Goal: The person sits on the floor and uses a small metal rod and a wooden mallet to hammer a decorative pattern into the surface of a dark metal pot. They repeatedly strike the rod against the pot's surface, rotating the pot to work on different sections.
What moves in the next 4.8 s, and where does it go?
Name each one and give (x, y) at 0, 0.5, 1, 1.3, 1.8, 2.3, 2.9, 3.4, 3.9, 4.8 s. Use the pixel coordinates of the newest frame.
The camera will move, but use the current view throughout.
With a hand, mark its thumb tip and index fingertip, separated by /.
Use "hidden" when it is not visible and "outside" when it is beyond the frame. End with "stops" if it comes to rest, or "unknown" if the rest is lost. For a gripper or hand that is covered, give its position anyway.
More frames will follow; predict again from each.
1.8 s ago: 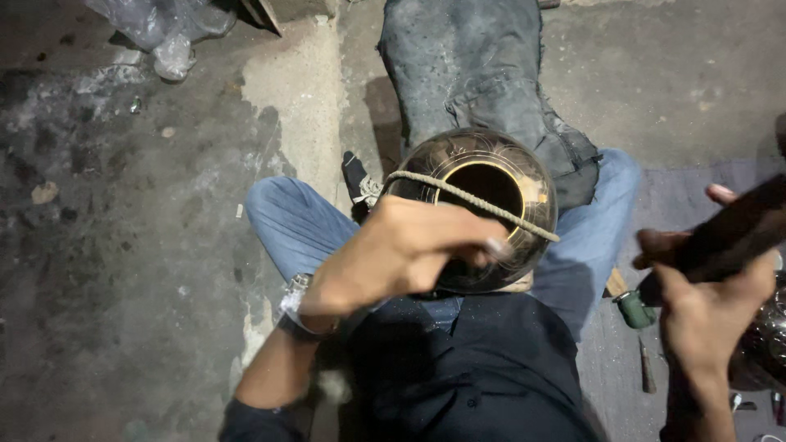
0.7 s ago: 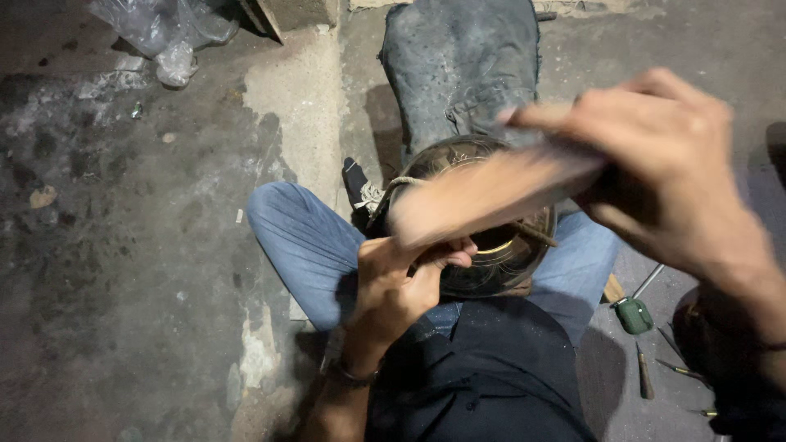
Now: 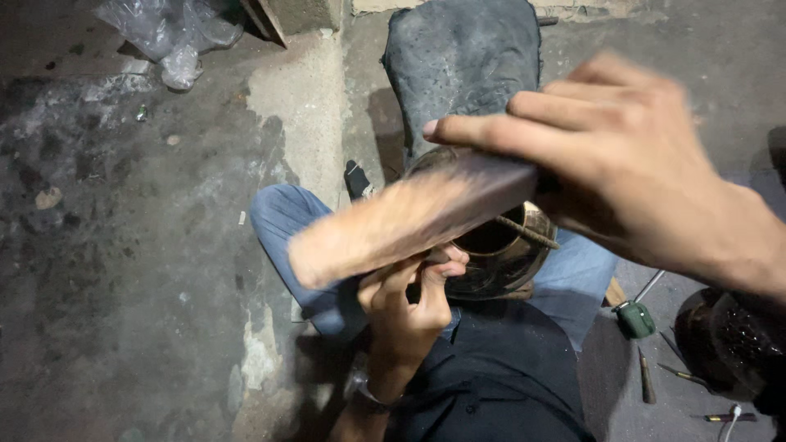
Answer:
small metal chisel rod: (437, 255) (428, 256) (430, 257) (431, 257) (432, 258) (437, 257) (449, 249) (491, 249) (510, 274) (493, 250)
flat wooden mallet: (479, 196) (506, 180) (481, 208) (486, 206) (534, 193) (542, 153) (548, 173) (603, 203) (712, 221) (636, 214)
left hand: (443, 251)/(448, 259) (448, 250)/(436, 255) (446, 249)/(442, 242) (446, 251)/(458, 258) (444, 254)/(428, 257) (443, 251)/(448, 255) (452, 250)/(455, 235) (469, 255)/(484, 241) (463, 276)/(501, 253) (463, 255)/(491, 233)
right hand: (505, 174)/(438, 133) (542, 161)/(477, 126) (539, 177)/(450, 166) (524, 179)/(443, 165) (579, 175)/(495, 155) (570, 141)/(506, 104) (567, 183)/(528, 97) (628, 212)/(612, 151) (621, 232)/(646, 171) (625, 241)/(620, 180)

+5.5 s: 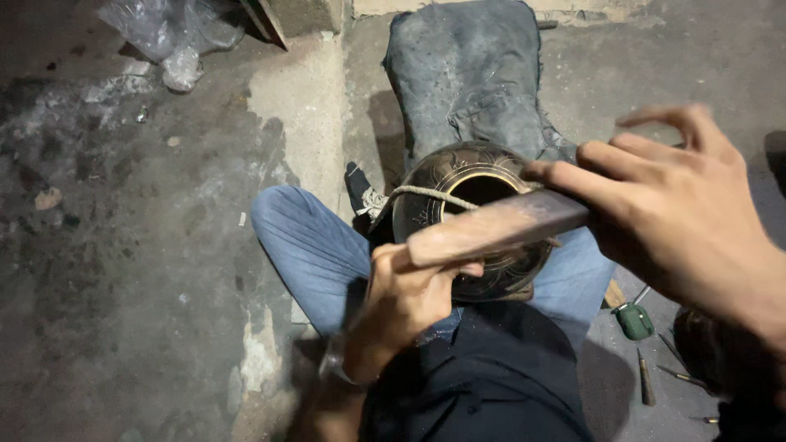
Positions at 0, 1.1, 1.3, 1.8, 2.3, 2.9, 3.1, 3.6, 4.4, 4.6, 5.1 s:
small metal chisel rod: hidden (353, 193) (353, 183) (384, 124) (368, 192) (364, 127) (359, 164) (383, 207) (337, 212) (370, 230) (496, 249)
flat wooden mallet: (547, 214) (625, 95) (605, 135) (558, 235) (594, 160) (609, 188) (627, 192) (607, 97) (444, 139) (621, 120) (724, 189)
beige rope: (461, 203) (461, 203) (461, 203) (471, 199) (476, 199) stops
left hand: (457, 260)/(474, 253) (362, 192)/(342, 188) (366, 173)/(346, 170) (396, 135)/(398, 114) (382, 189)/(381, 166) (381, 129)/(369, 121) (377, 167)/(366, 152) (396, 205)/(387, 193) (357, 213)/(336, 201) (387, 235)/(364, 208) (471, 246)/(498, 229)
right hand: (593, 208)/(551, 159) (570, 146)/(582, 126) (558, 173)/(570, 166) (555, 260)/(563, 214) (558, 210)/(571, 165) (557, 212)/(570, 201) (571, 219)/(579, 204) (556, 160)/(574, 125) (470, 158)/(429, 91) (576, 179)/(596, 128) (653, 210)/(675, 200)

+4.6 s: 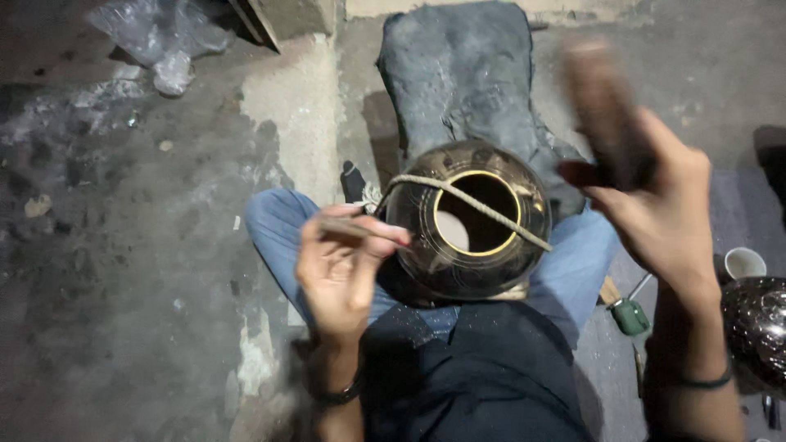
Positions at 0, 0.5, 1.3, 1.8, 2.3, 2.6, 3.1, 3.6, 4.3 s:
small metal chisel rod: (364, 233) (488, 249) (519, 247) (540, 265) (552, 280) (551, 270) (557, 283) (541, 264) (466, 260)
flat wooden mallet: (608, 120) (709, 186) (683, 193) (696, 249) (637, 299) (688, 285) (685, 286) (665, 253) (702, 250)
left hand: (380, 238)/(358, 211) (464, 247)/(490, 230) (492, 249)/(515, 230) (511, 262)/(546, 253) (514, 267)/(586, 263) (507, 264)/(573, 258) (508, 260)/(578, 257) (500, 261)/(539, 241) (477, 256)/(487, 243)
right hand: (566, 179)/(584, 129) (641, 207)/(662, 198) (648, 232)/(627, 167) (649, 281)/(645, 215) (607, 282)/(645, 258) (626, 275)/(675, 250) (650, 278)/(656, 268) (648, 261)/(656, 234) (650, 270)/(661, 234)

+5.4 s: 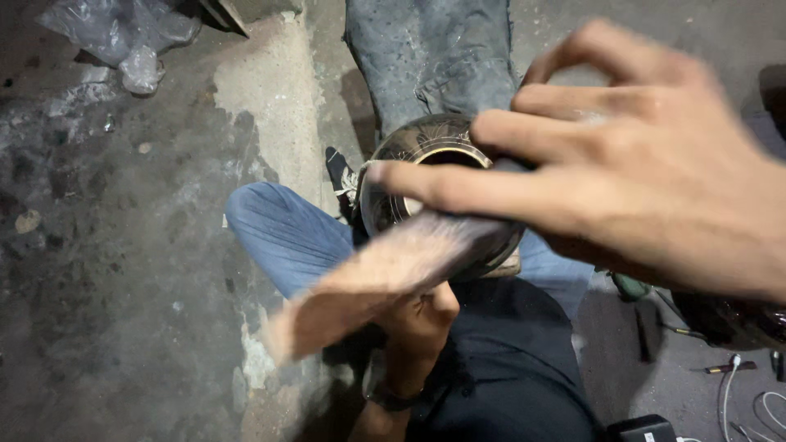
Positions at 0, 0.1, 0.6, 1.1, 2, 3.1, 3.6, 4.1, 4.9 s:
small metal chisel rod: hidden hidden hidden hidden hidden hidden hidden (393, 274) (460, 240)
flat wooden mallet: (467, 236) (496, 208) (467, 245) (509, 218) (499, 229) (497, 218) (522, 242) (523, 258) (656, 159)
left hand: (432, 263)/(444, 243) (434, 266)/(444, 247) (443, 268)/(442, 250) (441, 272)/(430, 265) (446, 277)/(432, 267) (451, 275)/(439, 253) (452, 281)/(441, 264) (421, 265)/(410, 251) (459, 233)/(469, 229)
right hand: (538, 165)/(412, 189) (538, 157)/(412, 187) (498, 208)/(397, 201) (570, 175)/(462, 180) (531, 204)/(420, 159) (516, 195)/(401, 197) (511, 201)/(421, 210) (561, 229)/(471, 193) (656, 195)/(622, 104)

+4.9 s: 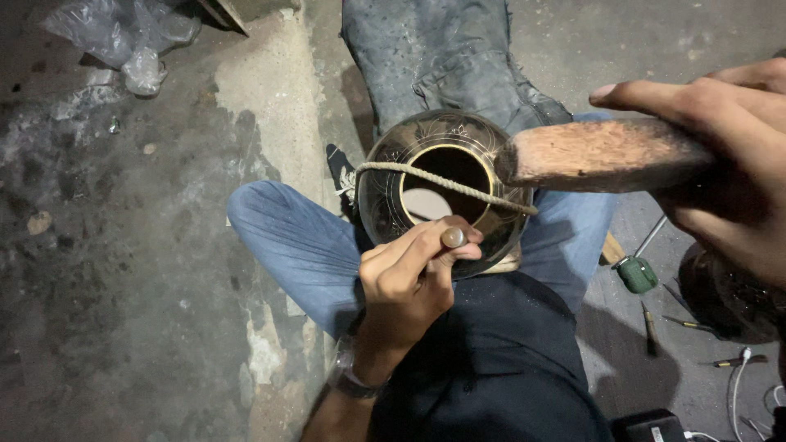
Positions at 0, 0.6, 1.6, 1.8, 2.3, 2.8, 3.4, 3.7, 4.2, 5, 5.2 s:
small metal chisel rod: (453, 239) hidden hidden hidden (470, 227) (448, 231) hidden hidden hidden (555, 230) (549, 224)
flat wooden mallet: (651, 155) (573, 197) (564, 202) (571, 205) (619, 158) (540, 187) (480, 214) (520, 207) (545, 222) (626, 216) (661, 216)
left hand: (452, 232)/(462, 229) (454, 242)/(472, 237) (467, 245)/(488, 231) (462, 244)/(479, 232) (451, 229)/(468, 212) (444, 236)/(460, 235) (438, 255)/(441, 244) (438, 263)/(434, 252) (441, 269)/(433, 265) (506, 229)/(555, 211) (516, 233)/(557, 210)
right hand: (652, 191)/(616, 100) (611, 166)/(534, 124) (596, 211)/(547, 156) (597, 219)/(547, 148) (621, 197)/(601, 83) (589, 180)/(503, 135) (473, 205)/(375, 194) (467, 212)/(357, 220) (585, 210)/(504, 178) (569, 231)/(592, 199) (588, 225)/(609, 214)

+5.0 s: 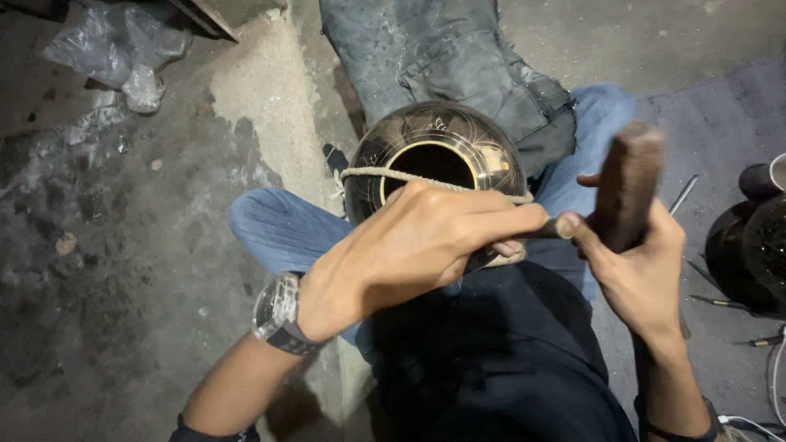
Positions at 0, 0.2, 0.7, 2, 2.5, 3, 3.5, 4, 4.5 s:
small metal chisel rod: (540, 231) (533, 225) (537, 232) (299, 185) (322, 96) (303, 133) (287, 166) (294, 196) (422, 214)
flat wooden mallet: (626, 203) (663, 201) (722, 211) (575, 108) (572, 226) (564, 154) (588, 150) (531, 219) (663, 189)
dark engraved metal pot: (436, 188) (436, 188) (436, 188) (434, 191) (425, 191) (425, 194) (423, 190) (411, 194) (414, 191)
beige rope: (436, 184) (436, 184) (436, 184) (436, 184) (429, 182) (420, 193) (429, 185) (409, 183) (415, 182)
left hand: (491, 231)/(539, 211) (500, 236)/(539, 211) (490, 230)/(545, 226) (308, 178)/(291, 171) (342, 103)/(337, 74) (311, 187)/(314, 156) (301, 155)/(284, 154) (317, 190)/(298, 182) (440, 219)/(439, 199)
right hand: (566, 223)/(590, 186) (586, 215)/(607, 201) (657, 209)/(681, 180) (523, 142)/(526, 127) (519, 235)/(535, 192) (537, 185)/(530, 144) (527, 179)/(526, 148) (509, 216)/(503, 189) (595, 173)/(609, 175)

